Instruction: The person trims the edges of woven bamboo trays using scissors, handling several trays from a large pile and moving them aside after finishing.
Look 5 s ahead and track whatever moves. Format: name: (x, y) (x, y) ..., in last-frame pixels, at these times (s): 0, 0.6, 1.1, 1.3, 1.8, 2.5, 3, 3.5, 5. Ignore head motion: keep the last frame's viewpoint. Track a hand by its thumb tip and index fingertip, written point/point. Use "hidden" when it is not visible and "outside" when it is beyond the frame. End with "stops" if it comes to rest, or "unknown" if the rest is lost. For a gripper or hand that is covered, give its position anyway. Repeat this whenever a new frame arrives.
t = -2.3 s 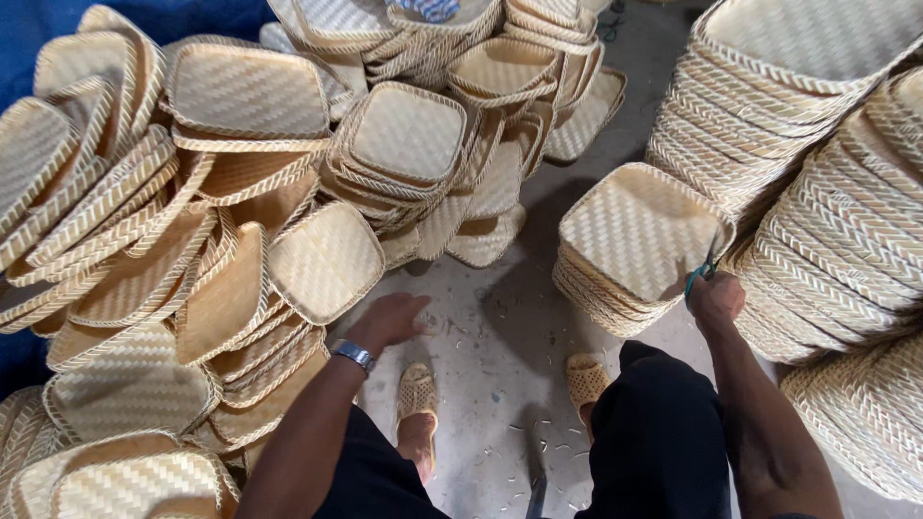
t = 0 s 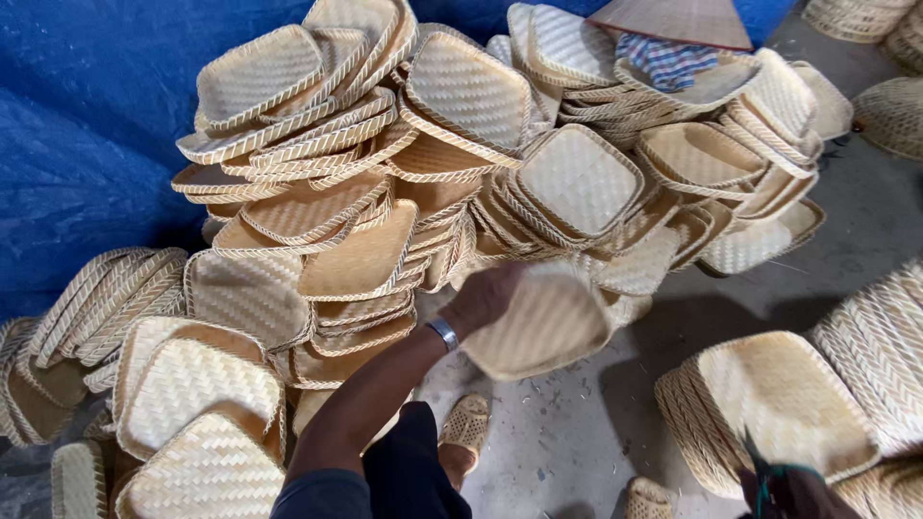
square woven bamboo tray: (534, 323) (637, 271) (642, 273) (676, 295) (631, 443) (655, 307) (705, 314) (726, 312) (679, 349)
green-handled scissors: (760, 473) (793, 365) (808, 370) (802, 391) (706, 397) (795, 392) (888, 409) (914, 394) (894, 390)
left hand: (512, 277)/(520, 263) (527, 260)/(536, 258) (553, 278)/(536, 239) (592, 303)/(554, 239) (657, 388)/(643, 366) (569, 267)/(575, 277) (568, 278)/(575, 262) (578, 289)/(587, 272) (588, 316)/(591, 285)
right hand: (745, 459)/(775, 463) (753, 358)/(745, 350) (767, 357)/(765, 351) (772, 376)/(779, 373) (692, 399)/(720, 397) (785, 368)/(787, 367) (848, 363)/(839, 378) (867, 370)/(858, 370) (859, 369)/(842, 383)

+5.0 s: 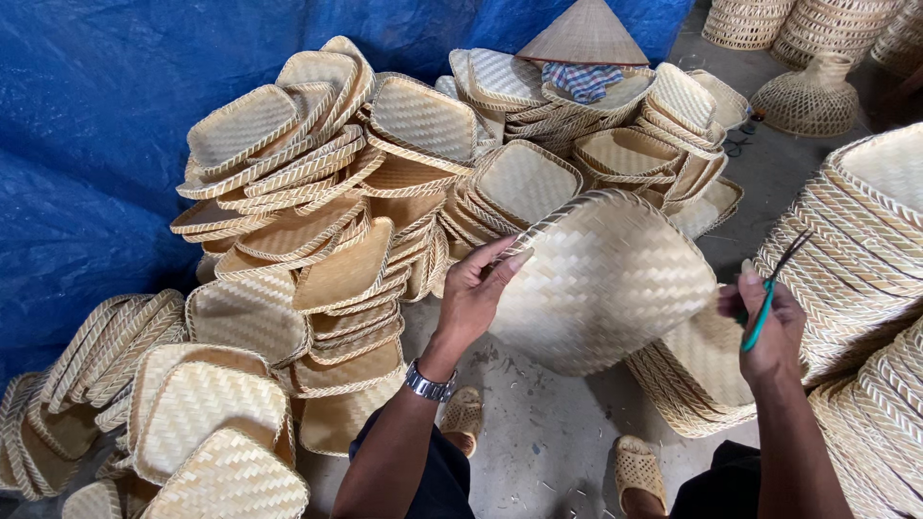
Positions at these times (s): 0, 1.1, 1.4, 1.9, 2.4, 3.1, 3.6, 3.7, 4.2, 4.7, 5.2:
square woven bamboo tray: (598, 281) (607, 322) (602, 327) (591, 335) (580, 307) (627, 262) (623, 269) (621, 271) (603, 266) (572, 257) (574, 255)
green-handled scissors: (767, 285) (628, 291) (626, 292) (627, 297) (625, 294) (747, 278) (743, 280) (743, 282) (732, 286) (567, 303) (565, 313)
left hand: (520, 264)/(520, 242) (568, 295)/(574, 277) (562, 294)/(566, 277) (559, 295)/(564, 282) (543, 277)/(546, 269) (496, 246)/(511, 238) (524, 263)/(518, 227) (523, 264)/(516, 226) (499, 255)/(507, 241) (513, 262)/(517, 250) (513, 263)/(516, 253)
right hand: (740, 275)/(734, 290) (636, 300)/(656, 309) (634, 301)/(653, 308) (633, 310)/(653, 312) (626, 315)/(656, 297) (697, 276)/(712, 293) (692, 275)/(708, 295) (693, 276)/(709, 298) (696, 275)/(719, 281) (554, 329)/(592, 318) (547, 333)/(586, 331)

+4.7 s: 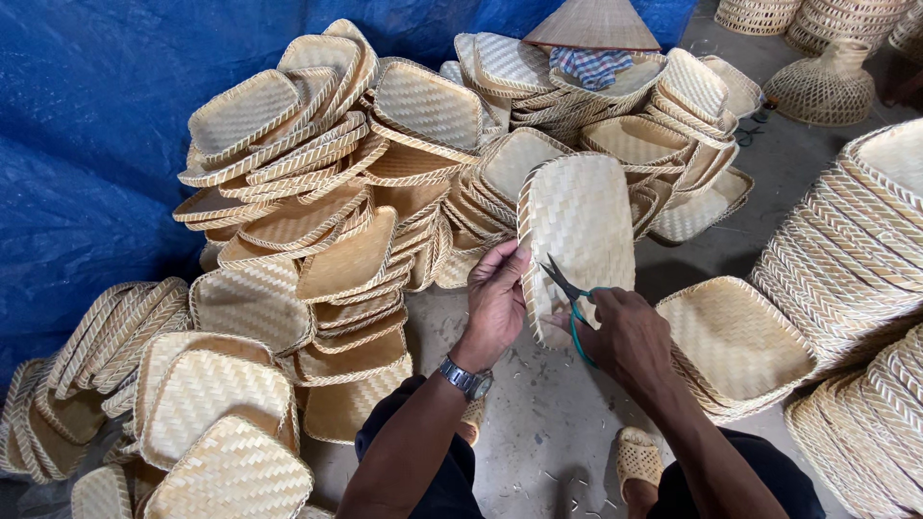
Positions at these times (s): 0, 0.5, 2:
green-handled scissors: (571, 294) (569, 304) (699, 310)
left hand: (518, 252)/(521, 241) (517, 253)/(520, 244) (481, 232)/(486, 217)
right hand: (558, 320)/(596, 310) (551, 324)/(590, 323) (672, 290)/(666, 293)

